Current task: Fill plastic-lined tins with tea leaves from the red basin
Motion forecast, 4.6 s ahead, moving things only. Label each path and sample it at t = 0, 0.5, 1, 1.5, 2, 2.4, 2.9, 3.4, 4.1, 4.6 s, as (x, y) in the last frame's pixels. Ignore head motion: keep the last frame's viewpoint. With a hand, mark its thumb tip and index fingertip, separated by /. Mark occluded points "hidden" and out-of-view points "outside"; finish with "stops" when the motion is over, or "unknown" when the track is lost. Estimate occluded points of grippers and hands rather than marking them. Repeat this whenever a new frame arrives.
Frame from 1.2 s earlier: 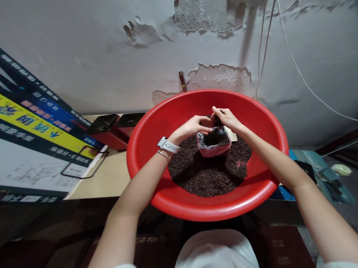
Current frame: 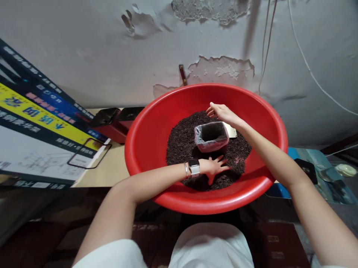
left hand: (210, 189)/(231, 171) (211, 189)/(230, 176) (229, 157)/(237, 147) (220, 131)/(219, 121) (219, 131)/(219, 121) (219, 130)/(220, 120) (218, 124)/(221, 121) (212, 122)/(220, 111) (195, 124)/(197, 118) (183, 138)/(180, 131)
right hand: (209, 102)/(206, 114) (208, 103)/(206, 115) (216, 90)/(212, 106) (221, 86)/(216, 103) (220, 90)/(216, 105) (219, 92)/(216, 106) (220, 90)/(216, 105) (219, 89)/(217, 105) (218, 89)/(216, 105) (215, 92)/(214, 106)

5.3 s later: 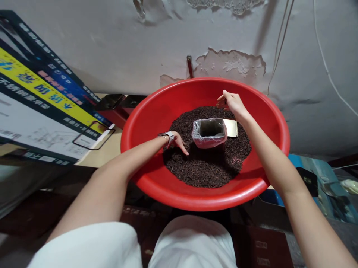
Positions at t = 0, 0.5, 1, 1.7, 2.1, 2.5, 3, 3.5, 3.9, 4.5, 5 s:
left hand: (188, 157)/(187, 150) (196, 179)/(196, 174) (209, 162)/(211, 159) (215, 110)/(216, 101) (213, 103)/(214, 98) (197, 117)/(198, 109) (194, 116)/(197, 109) (193, 113)/(196, 107) (192, 109)/(194, 104) (194, 110)/(194, 106) (193, 112)/(194, 108)
right hand: (219, 84)/(217, 101) (224, 88)/(221, 101) (225, 92)/(221, 102) (224, 93)/(220, 103) (216, 92)/(216, 104) (186, 158)/(182, 152) (211, 185)/(184, 172) (202, 177)/(185, 171) (192, 165)/(176, 156) (204, 125)/(200, 113) (202, 120)/(203, 112)

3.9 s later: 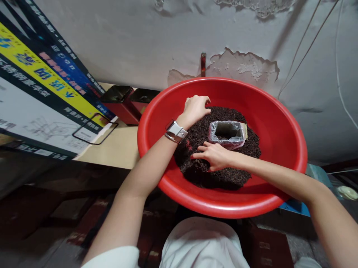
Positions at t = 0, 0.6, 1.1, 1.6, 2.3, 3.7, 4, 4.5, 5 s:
left hand: (210, 111)/(212, 105) (211, 112)/(211, 107) (211, 113)/(211, 109) (211, 115)/(211, 111) (210, 125)/(209, 119) (204, 126)/(206, 119) (205, 129)/(208, 122) (202, 126)/(202, 117) (201, 126)/(201, 118)
right hand: (208, 167)/(191, 157) (223, 128)/(220, 115) (222, 123)/(222, 115) (223, 116)/(224, 113) (224, 121)/(223, 115) unknown

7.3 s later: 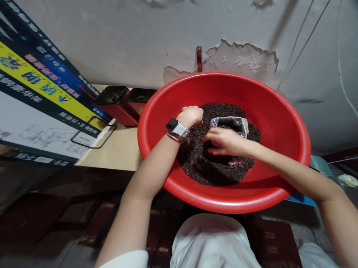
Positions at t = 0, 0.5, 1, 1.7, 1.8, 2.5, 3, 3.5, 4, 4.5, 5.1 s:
right hand: (210, 151)/(203, 143) (197, 166)/(182, 145) (211, 177)/(195, 160) (216, 142)/(206, 129) (218, 128)/(214, 114) (228, 127)/(227, 120) (228, 123)/(230, 111) (227, 123)/(225, 121) (233, 190)/(207, 169) (203, 171)/(188, 153) (218, 183)/(205, 171)

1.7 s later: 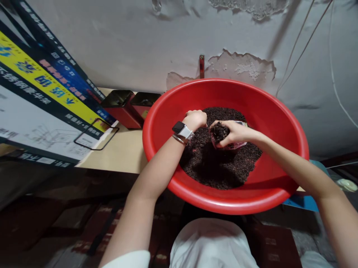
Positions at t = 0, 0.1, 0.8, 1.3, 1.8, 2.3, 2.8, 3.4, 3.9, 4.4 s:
right hand: (218, 145)/(209, 132) (220, 131)/(216, 118) (229, 130)/(228, 124) (229, 126)/(231, 116) (229, 126)/(226, 125) (234, 193)/(208, 172) (204, 174)/(189, 155) (219, 186)/(206, 173) (221, 125)/(220, 114) (236, 111)/(234, 104)

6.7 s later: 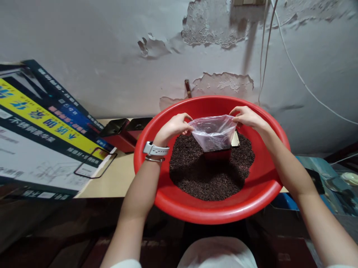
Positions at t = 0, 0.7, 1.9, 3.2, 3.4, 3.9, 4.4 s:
left hand: (191, 129)/(194, 119) (195, 116)/(199, 107) (189, 116)/(191, 115) (183, 117)/(186, 117) (183, 117)/(186, 117) (184, 118)/(186, 118) (187, 122)/(189, 121)
right hand: (232, 119)/(232, 114) (237, 112)/(234, 107) (229, 197)/(204, 189) (195, 177)/(184, 161) (192, 156)/(179, 142) (212, 121)/(208, 113) (213, 117)/(211, 118)

